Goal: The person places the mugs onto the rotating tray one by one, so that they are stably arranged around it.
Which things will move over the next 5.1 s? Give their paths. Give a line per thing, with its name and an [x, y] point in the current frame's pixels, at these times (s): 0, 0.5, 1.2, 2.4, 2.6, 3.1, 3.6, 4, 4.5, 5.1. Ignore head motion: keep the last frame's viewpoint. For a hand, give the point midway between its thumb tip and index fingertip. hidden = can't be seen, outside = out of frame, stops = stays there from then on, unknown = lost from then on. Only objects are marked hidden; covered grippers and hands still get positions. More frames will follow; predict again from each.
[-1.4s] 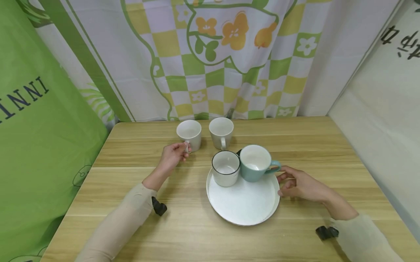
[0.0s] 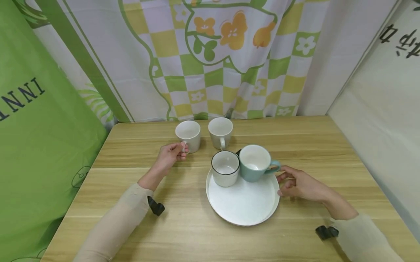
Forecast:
white ribbed mug: [188, 136] [189, 139] [187, 140] [205, 140] [208, 141] [223, 149] [239, 158] [252, 168] [264, 183] [268, 191]
left hand: [190, 145] [189, 147] [186, 150] [199, 157] [203, 159] [214, 168] [228, 179] [239, 188] [249, 200] [256, 207]

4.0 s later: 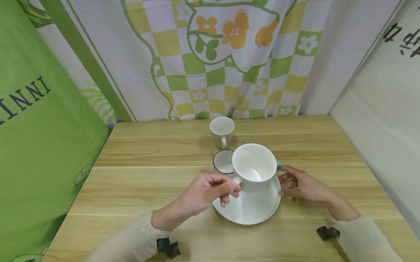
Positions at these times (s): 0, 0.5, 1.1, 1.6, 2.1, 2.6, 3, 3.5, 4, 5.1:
white ribbed mug: [253, 167] [265, 182] [270, 190] stops
left hand: [240, 187] [251, 199] [257, 207] [259, 208] [260, 207] [253, 203] [255, 207] [259, 210] [265, 214] [243, 205]

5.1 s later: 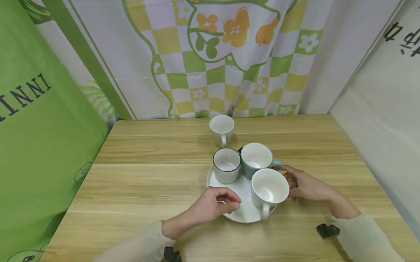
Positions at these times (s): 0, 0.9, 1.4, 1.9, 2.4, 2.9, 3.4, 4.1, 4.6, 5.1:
left hand: [242, 204] [209, 174] [199, 162] [199, 154] [205, 149] [213, 144] [221, 143] [227, 141] [220, 141] [213, 139]

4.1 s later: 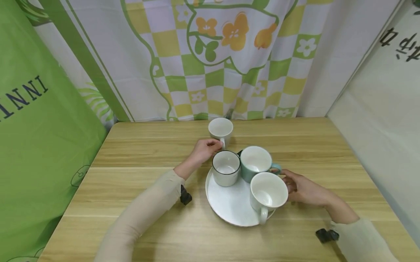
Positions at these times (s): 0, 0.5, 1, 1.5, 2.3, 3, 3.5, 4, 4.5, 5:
white ceramic mug: [220, 132] [219, 133] [217, 133] [217, 133] [217, 133] [216, 133] [214, 134] [208, 137] [200, 139] [193, 142]
left hand: [226, 144] [219, 143] [212, 141] [214, 141] [216, 142] [215, 141] [211, 142] [205, 145] [196, 148] [188, 152]

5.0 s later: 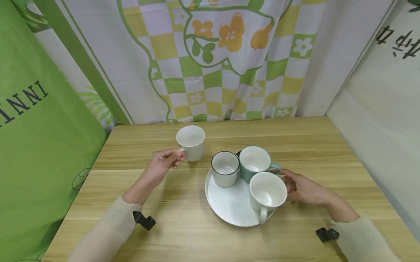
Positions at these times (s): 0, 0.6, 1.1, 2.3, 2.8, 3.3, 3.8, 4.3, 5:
white ceramic mug: [191, 143] [185, 148] [184, 154] [206, 173] [219, 180] [230, 190] [231, 193] stops
left hand: [186, 153] [178, 161] [176, 169] [190, 191] [201, 197] [210, 204] [212, 207] stops

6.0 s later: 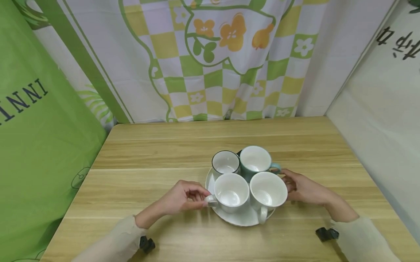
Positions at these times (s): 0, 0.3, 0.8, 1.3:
left hand: [212, 201] [211, 195] [212, 190] [206, 186]

